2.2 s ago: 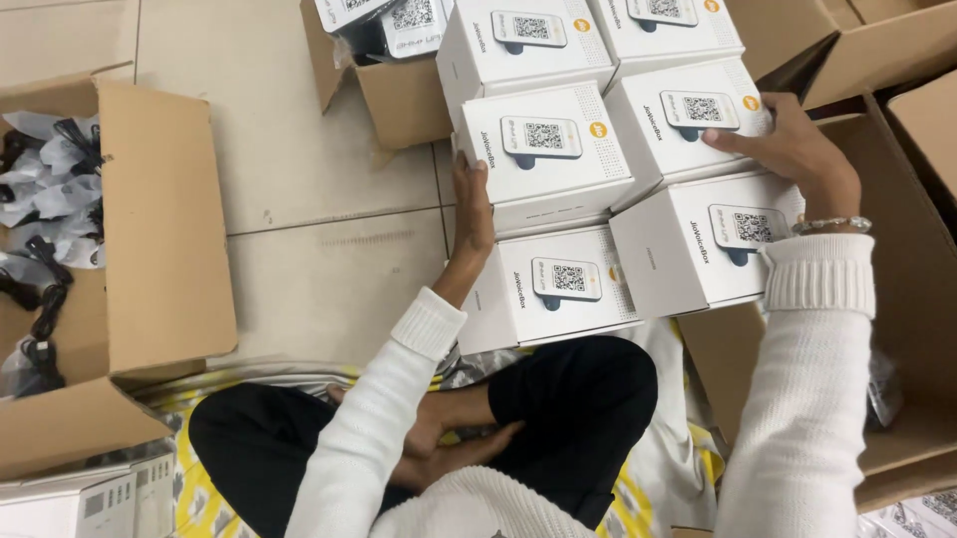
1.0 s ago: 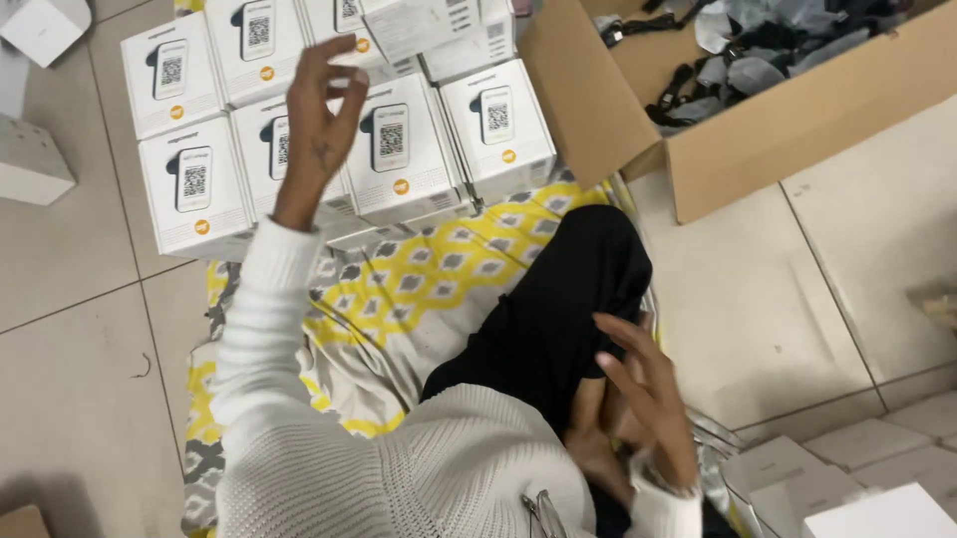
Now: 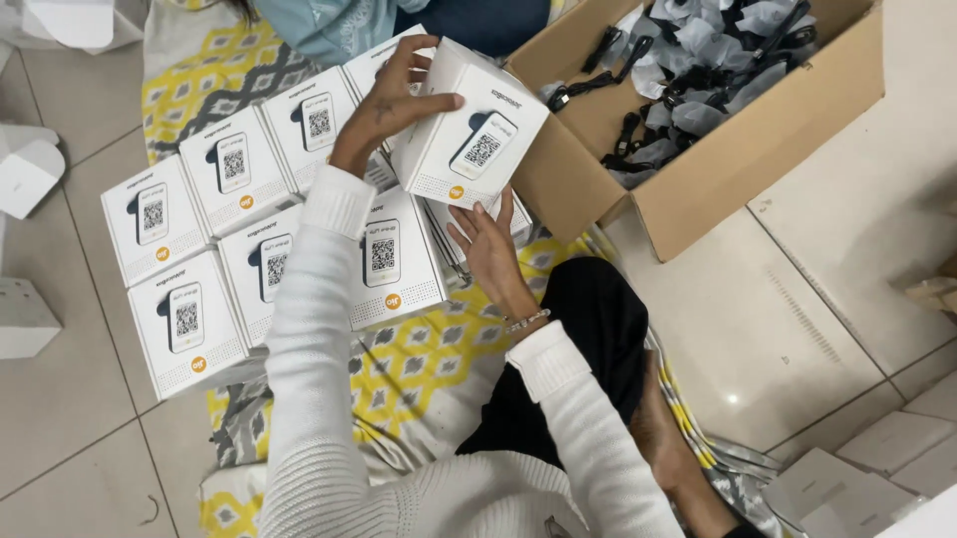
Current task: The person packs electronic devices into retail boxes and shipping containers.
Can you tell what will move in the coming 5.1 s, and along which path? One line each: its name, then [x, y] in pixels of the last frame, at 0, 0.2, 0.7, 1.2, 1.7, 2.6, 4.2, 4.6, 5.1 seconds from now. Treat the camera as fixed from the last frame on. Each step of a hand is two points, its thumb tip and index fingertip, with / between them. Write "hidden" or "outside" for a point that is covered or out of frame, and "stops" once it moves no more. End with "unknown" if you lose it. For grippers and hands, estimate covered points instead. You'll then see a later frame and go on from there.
white JioVoiceBox retail box: [471, 131] [561, 162] [729, 319] [775, 372] [772, 392] [724, 367] [736, 399] [717, 377] [689, 376]
plastic-wrapped QR speaker device: hidden hidden hidden hidden hidden hidden outside outside [703, 374]
left hand: [458, 111]/[429, 38] [541, 166]/[523, 56] [659, 341]/[646, 321] [690, 385]/[680, 387] [705, 406]/[729, 390] [692, 415]/[686, 390] [717, 443]/[698, 420] [692, 415]/[680, 399] [635, 359]/[644, 361]
right hand: [484, 206]/[499, 180] [562, 240]/[581, 215] [750, 348]/[750, 330] [698, 419]/[761, 389] [813, 415]/[822, 416] outside/[743, 529] outside unknown

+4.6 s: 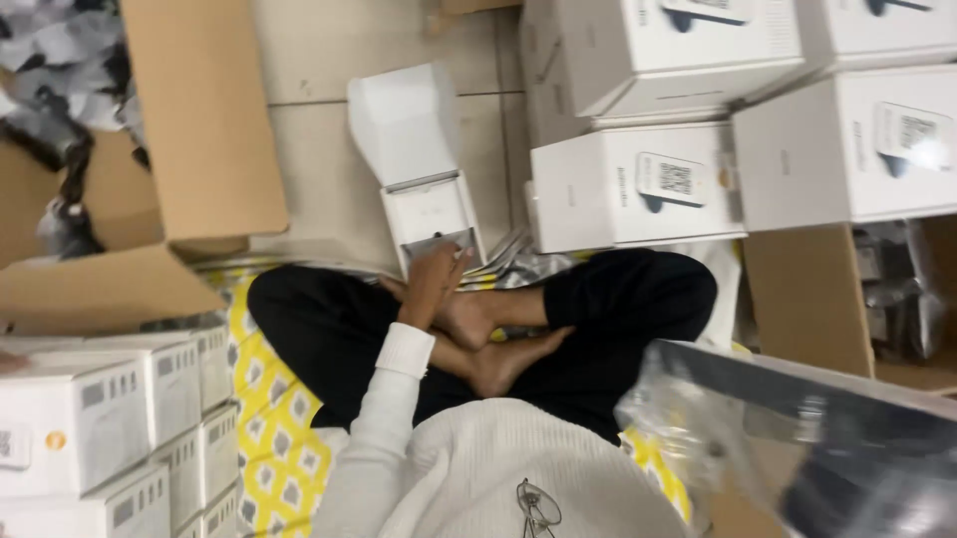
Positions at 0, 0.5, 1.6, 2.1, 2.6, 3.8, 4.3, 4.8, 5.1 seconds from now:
white JioVoiceBox retail box: [429, 221] [440, 234] [419, 214] [416, 217] [413, 201] [398, 208] [377, 185] [386, 181] [390, 235]
plastic-wrapped QR speaker device: [730, 263] [437, 224] [427, 225] [431, 251] hidden hidden hidden hidden hidden
left hand: [466, 253]/[456, 252] [412, 265]/[426, 254] [364, 144]/[346, 145] [382, 238]/[377, 223] [397, 225]/[387, 213] [370, 232]/[369, 219] [346, 160]/[345, 156] [363, 207]/[346, 177] [357, 257]/[358, 253]

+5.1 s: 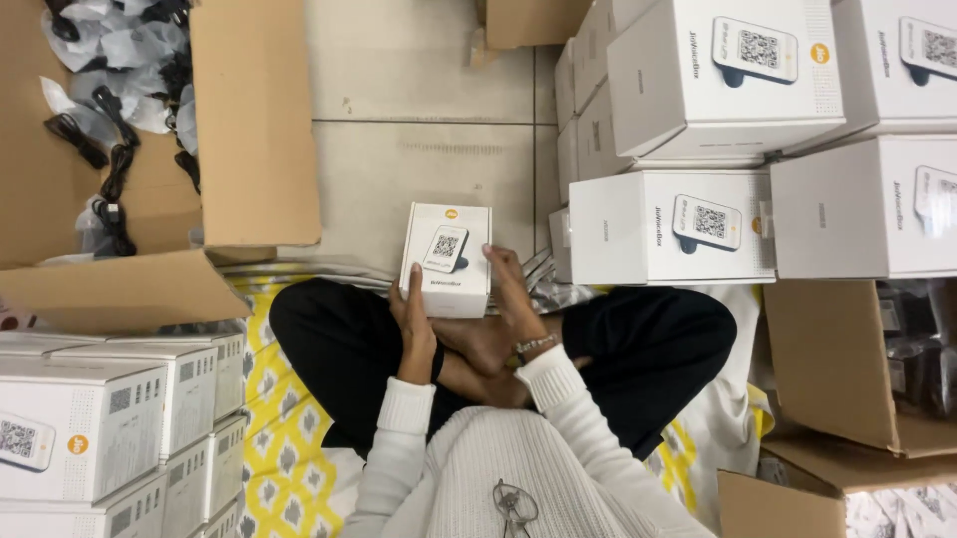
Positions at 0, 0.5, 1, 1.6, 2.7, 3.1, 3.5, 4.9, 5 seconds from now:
white JioVoiceBox retail box: [447, 259] [549, 273] [764, 203] stops
white JioVoiceBox retail box: [52, 430] [52, 430] hidden hidden [72, 427] [317, 327] [443, 234] [457, 249] [460, 248]
left hand: [410, 277]/[406, 272] [434, 262]/[415, 211] [700, 136]/[632, 96] [552, 235]/[492, 185] [33, 433]/[23, 449] [312, 374]/[263, 334] [456, 262]/[443, 281] [495, 292]/[481, 286] [499, 289]/[484, 283]
right hand: [487, 255]/[485, 246] [559, 335]/[642, 273] [789, 232]/[869, 229] [718, 330]/[767, 312] [185, 422]/[212, 382] [394, 278]/[384, 249] [478, 277]/[482, 224] [456, 262]/[438, 196] [459, 260]/[439, 199]

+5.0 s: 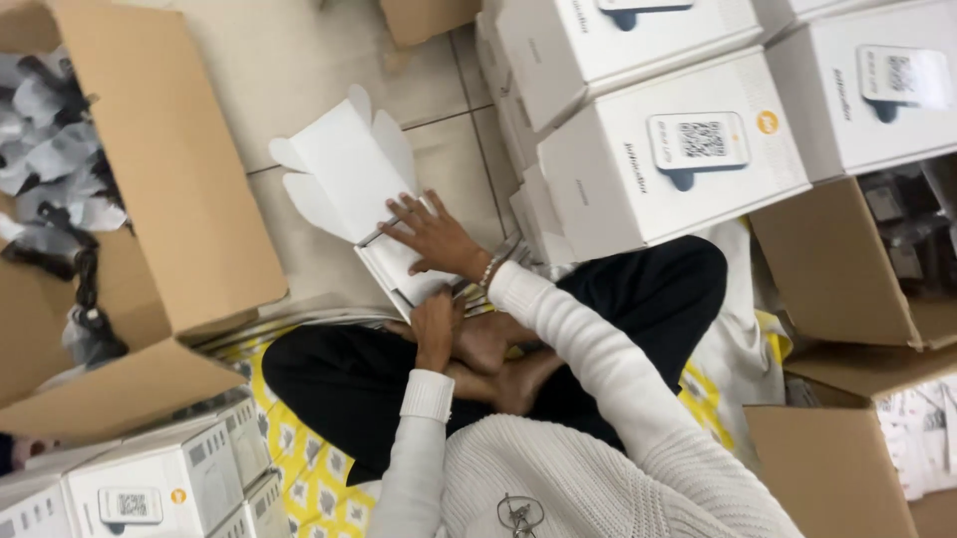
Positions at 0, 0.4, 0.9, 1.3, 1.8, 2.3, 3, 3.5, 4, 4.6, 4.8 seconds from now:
white JioVoiceBox retail box: [411, 269] [403, 256] [419, 268] [413, 273] [433, 262] [433, 280] [431, 265] [421, 258] [426, 247] [426, 252] [412, 254]
plastic-wrapped QR speaker device: hidden hidden hidden hidden [897, 203] [943, 408] [432, 265] [426, 258] [430, 256] [429, 266] [422, 266]
left hand: [466, 299]/[451, 296] [457, 297]/[442, 270] [467, 311]/[453, 299] [464, 314]/[450, 302] [475, 310]/[461, 297] [509, 322]/[495, 293] [412, 291]/[420, 277] [412, 273]/[386, 254] [369, 200]/[361, 202] [385, 259]/[376, 258] [374, 258]/[360, 256]
right hand: [415, 281]/[380, 225] [491, 316]/[476, 290] [877, 199]/[897, 171] [803, 195]/[800, 185] [811, 218]/[893, 189] [902, 503]/outside [460, 304]/[427, 308] [454, 347]/[425, 291] [447, 170]/[460, 162] [483, 283]/[491, 254] [691, 345]/[693, 336]

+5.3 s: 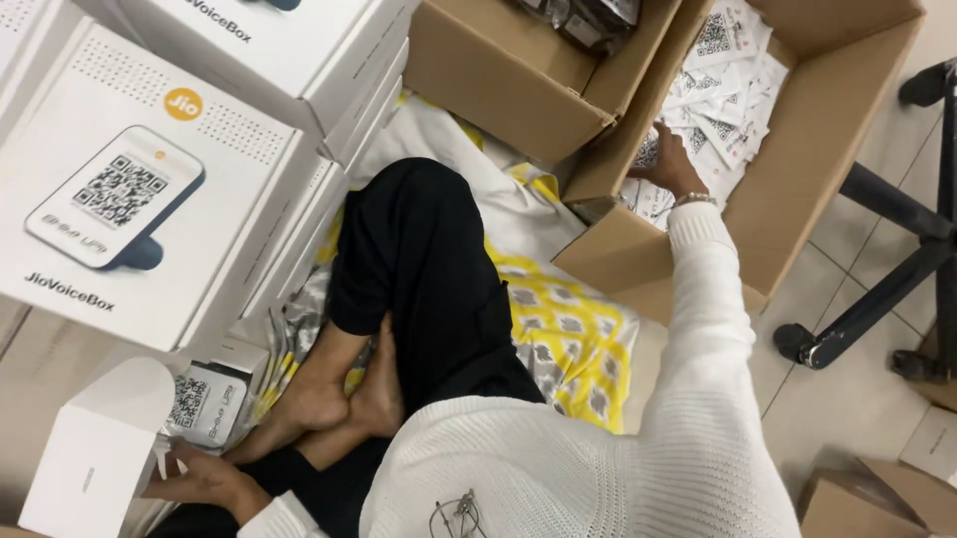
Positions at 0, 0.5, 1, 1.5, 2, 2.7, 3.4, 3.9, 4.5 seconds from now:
white JioVoiceBox retail box: [172, 418] [168, 408] [158, 449] [184, 412] [183, 435] [165, 458] [161, 454] [146, 452] [108, 487]
plastic-wrapped QR speaker device: [202, 403] [199, 391] [194, 430] [220, 433] hidden hidden hidden hidden hidden
QR code card: hidden hidden [668, 124] [306, 419] [220, 469] [214, 478] hidden hidden hidden
left hand: [170, 443]/[130, 465] [209, 434]/[165, 453] [195, 480]/[146, 498] [272, 466]/[287, 439] [198, 481]/[175, 485] [162, 501]/[136, 497] [214, 484]/[170, 481] [279, 407]/[260, 412] [225, 492]/[210, 489]
right hand: [627, 176]/[658, 126] [645, 161]/[697, 130] [728, 147]/[722, 133] [350, 415]/[344, 399] [243, 465]/[245, 451] [210, 413]/[209, 398] [247, 412]/[231, 396] [89, 495]/[83, 491] [161, 463]/[124, 400]

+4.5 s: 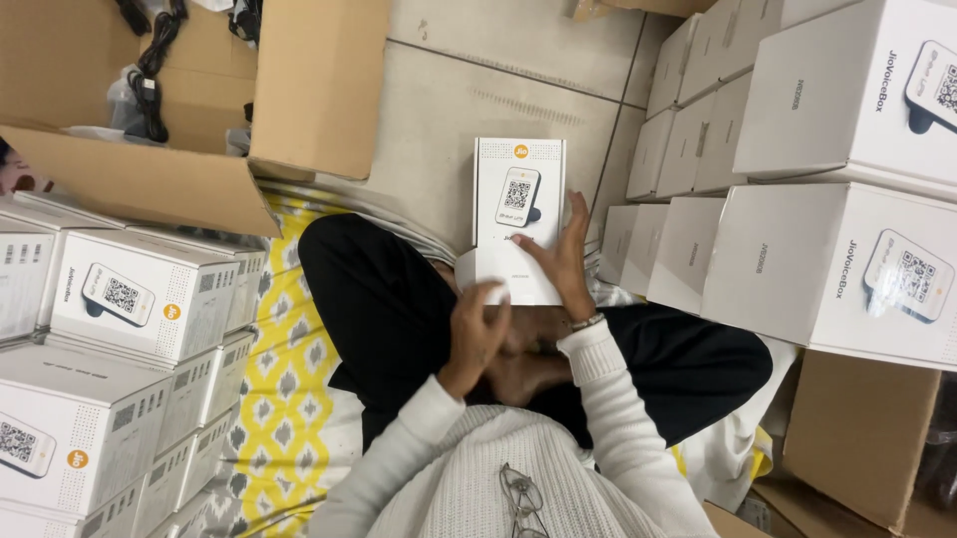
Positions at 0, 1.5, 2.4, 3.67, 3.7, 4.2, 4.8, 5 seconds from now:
white JioVoiceBox retail box: [517, 217] [477, 201] [620, 26] [620, 52] stops
white JioVoiceBox retail box: hidden hidden [135, 249] [135, 249] [135, 249] [143, 258] [445, 211] [490, 184]
left hand: [509, 296]/[500, 279] [449, 200]/[414, 202] [586, 35]/[556, 22] outside outside [77, 304]/[22, 306] [377, 259]/[339, 217] [465, 214]/[454, 206]
right hand: [515, 234]/[569, 191] [511, 267]/[513, 252] [534, 238]/[541, 215] [312, 318]/[294, 312] [312, 327]/[295, 319] [313, 312]/[296, 298] [473, 174]/[464, 155] [528, 154]/[538, 119]

